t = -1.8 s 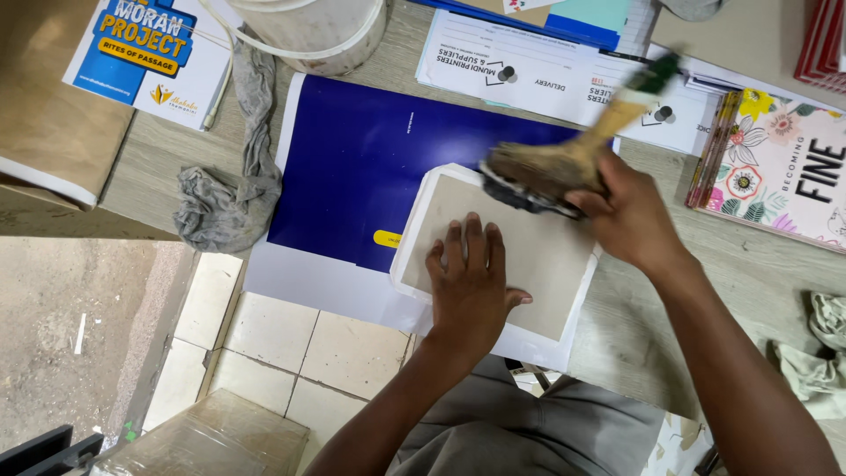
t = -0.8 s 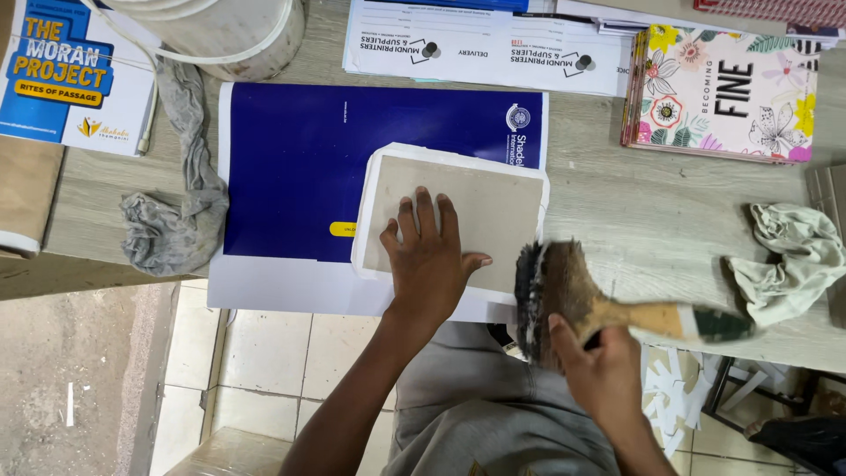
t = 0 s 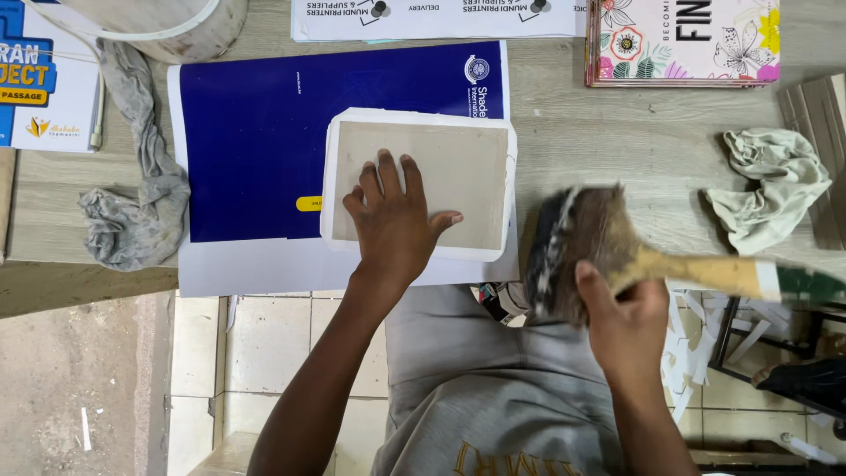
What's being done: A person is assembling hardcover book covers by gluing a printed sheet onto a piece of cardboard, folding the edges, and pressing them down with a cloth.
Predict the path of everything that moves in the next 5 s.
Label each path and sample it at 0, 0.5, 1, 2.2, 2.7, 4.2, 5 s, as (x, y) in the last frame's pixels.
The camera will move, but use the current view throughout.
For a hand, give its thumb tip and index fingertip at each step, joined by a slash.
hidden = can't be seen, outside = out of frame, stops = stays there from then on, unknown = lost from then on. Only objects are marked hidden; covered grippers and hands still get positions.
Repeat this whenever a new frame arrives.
wide wooden glue brush: (641, 263) (606, 308) (426, 300) (593, 304) (372, 173) (348, 70) (401, 66)
left hand: (461, 212)/(404, 159) (461, 213)/(401, 161) (373, 187)/(404, 161) (390, 191)/(395, 180) (490, 206)/(425, 179) (494, 209)/(408, 164) (490, 208)/(402, 164)
right hand: (584, 265)/(589, 266) (555, 334)/(591, 356) (468, 293)/(430, 271) (576, 302)/(576, 277) (361, 172)/(326, 184) (355, 76)/(327, 87) (404, 91)/(387, 76)

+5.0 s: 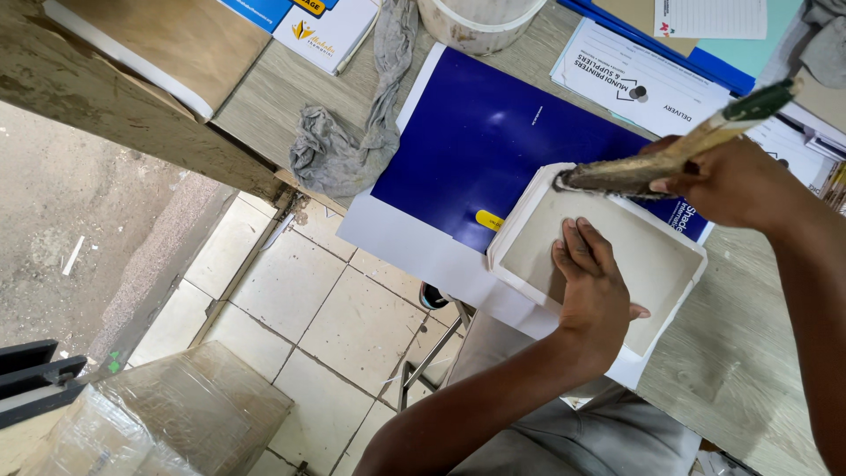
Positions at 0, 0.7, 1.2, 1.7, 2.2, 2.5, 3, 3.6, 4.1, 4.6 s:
wide wooden glue brush: (668, 159) (620, 144) (550, 27) outside stops
cardboard cover with printed sheet: (598, 262) (598, 262) (598, 262) (598, 262) (598, 262) (598, 262) (598, 262) (598, 262) (601, 262) (626, 263)
left hand: (645, 309)/(596, 230) (645, 307)/(595, 230) (597, 289)/(605, 242) (643, 308)/(597, 229) (618, 347)/(622, 273) (602, 346)/(623, 284) (613, 351)/(627, 284) (615, 352)/(627, 287) (648, 362)/(648, 351) (684, 373)/(684, 378)
right hand: (658, 181)/(641, 156) (662, 161)/(634, 137) unknown

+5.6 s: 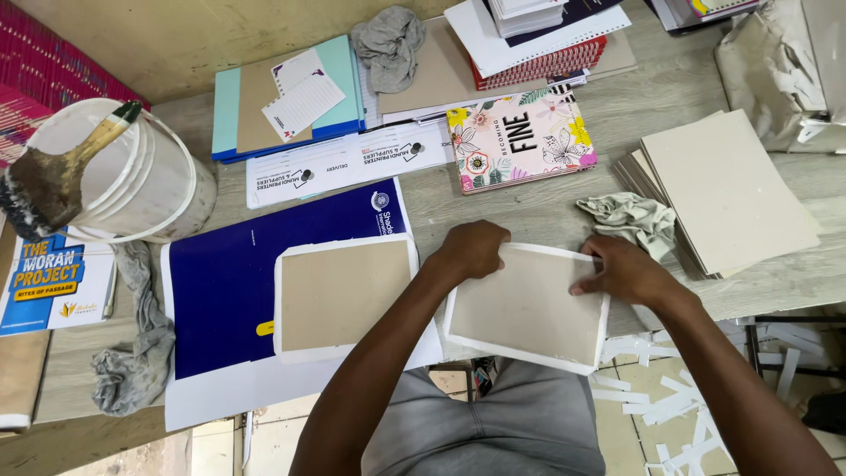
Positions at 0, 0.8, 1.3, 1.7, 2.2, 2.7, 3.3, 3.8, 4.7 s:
cardboard cover with printed sheet: (527, 305) (523, 296) (530, 286) (528, 286) (530, 293) (527, 296) (527, 308) (516, 296) (513, 293)
pale green cloth: (633, 219) (620, 218) (609, 210) (610, 212) (611, 211) (592, 201) (589, 205) (508, 199) (507, 187)
left hand: (499, 265)/(506, 244) (556, 273)/(557, 252) (557, 264)/(556, 252) (555, 267)/(551, 258) (559, 270)/(556, 245) (565, 292)/(535, 250) (555, 304)/(519, 253) (523, 281)/(506, 273) (521, 282)/(503, 273)
right hand: (577, 293)/(583, 267) (595, 254)/(601, 232) (593, 269)/(582, 279) (616, 277)/(593, 281) (595, 258)/(593, 267) (571, 265)/(565, 273) (586, 283)/(574, 282) (481, 252)/(466, 260) (474, 246)/(473, 252)

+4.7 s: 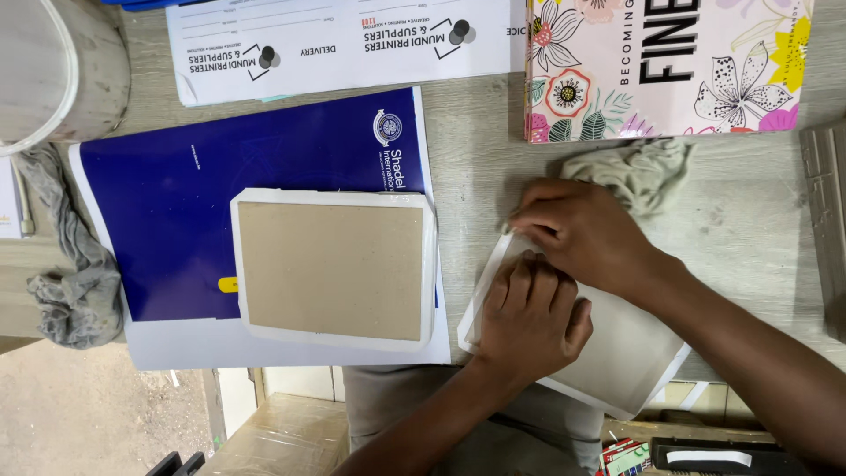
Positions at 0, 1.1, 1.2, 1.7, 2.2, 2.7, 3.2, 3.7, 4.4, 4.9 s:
cardboard cover with printed sheet: (574, 324) (576, 335) (570, 363) (548, 328) (615, 330) (597, 316) (607, 325) (606, 325) (601, 335) (599, 332)
pale green cloth: (628, 176) outside outside outside outside outside (834, 195) (752, 274) (819, 331) (705, 220)
left hand: (588, 305)/(562, 279) (566, 402)/(551, 405) (564, 404)/(546, 403) (511, 311)/(515, 269) (560, 293)/(572, 242) (623, 303)/(621, 251) (623, 305)/(648, 280) (627, 304)/(630, 276) (622, 309)/(628, 275) (638, 326)/(621, 273)
right hand: (529, 229)/(527, 239) (645, 313)/(650, 303) (649, 340)/(656, 345) (709, 281)/(730, 232) (660, 313)/(676, 265) (645, 311)/(681, 297) (695, 206)/(715, 186) (693, 303)/(679, 304) (782, 348)/(772, 337) (659, 283)/(651, 287)

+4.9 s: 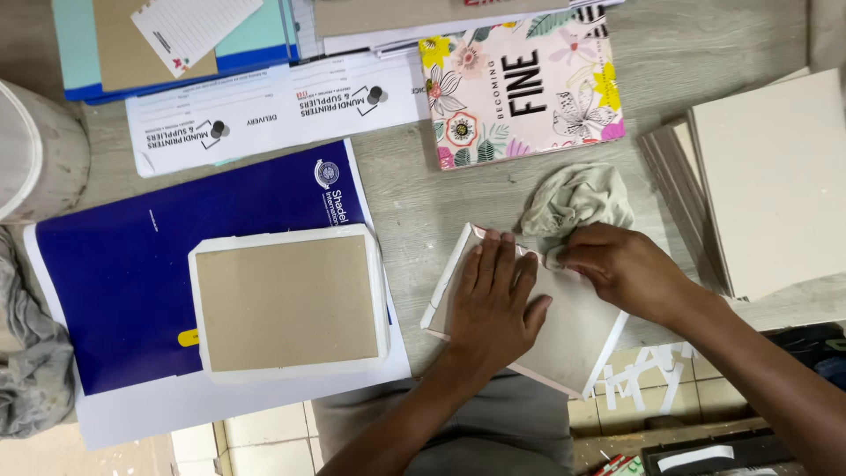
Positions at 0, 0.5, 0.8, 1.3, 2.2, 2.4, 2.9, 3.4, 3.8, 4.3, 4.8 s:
cardboard cover with printed sheet: (525, 311) (523, 314) (526, 316) (526, 311) (529, 320) (531, 328) (569, 366) (611, 461) (613, 471) (616, 464) (615, 473)
pale green cloth: (578, 204) (498, 180) (561, 212) (535, 184) (620, 178) stops
left hand: (554, 300)/(532, 258) (547, 298)/(520, 269) (549, 302)/(526, 247) (543, 299)/(520, 261) (532, 308)/(517, 271) (512, 361)/(510, 372) (529, 405)/(523, 412) (562, 411)/(554, 391) (556, 400)/(557, 399) (556, 398)/(557, 393) (567, 409)/(573, 411)
right hand: (566, 264)/(561, 269) (480, 222)/(477, 237) (562, 278)/(555, 283) (517, 236)/(514, 240) (626, 294)/(617, 275) (638, 308)/(628, 302) (606, 289)/(600, 300) (553, 398)/(562, 407) (568, 401)/(561, 410) (564, 397)/(557, 403) (576, 419)/(582, 433)

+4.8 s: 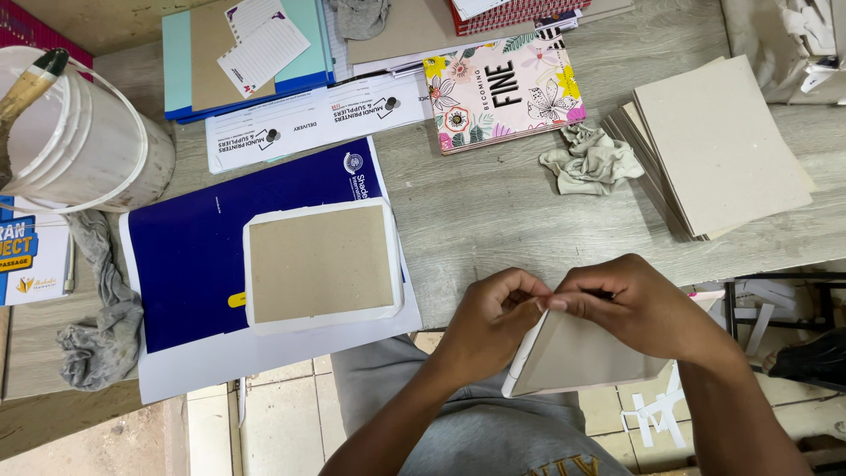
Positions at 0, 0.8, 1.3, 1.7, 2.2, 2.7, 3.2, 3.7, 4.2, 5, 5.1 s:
cardboard cover with printed sheet: (588, 346) (541, 308) (524, 329) (499, 324) (502, 280) (518, 253) (522, 262) (511, 267) (508, 265) stops
pale green cloth: (591, 160) (591, 160) (591, 160) (591, 160) (591, 160) (591, 160) (591, 160) (598, 144) (588, 164) (609, 178) (609, 175)
left hand: (544, 297)/(551, 304) (514, 291)/(499, 315) (530, 290)/(534, 294) (495, 242)/(501, 272) (449, 209)/(437, 249) (486, 196)/(492, 177) (528, 216)/(527, 186) (518, 229)/(531, 205) (516, 231)/(518, 219) (499, 218)/(499, 203) (502, 217)/(493, 197)
right hand: (552, 306)/(562, 324) (567, 285)/(554, 235) (547, 285)/(548, 288) (520, 272)/(501, 249) (595, 231)/(579, 251) (567, 187)/(562, 182) (531, 225)/(551, 194) (546, 167)/(546, 155) (549, 220)/(535, 221) (603, 229)/(605, 240) (577, 217)/(597, 221)

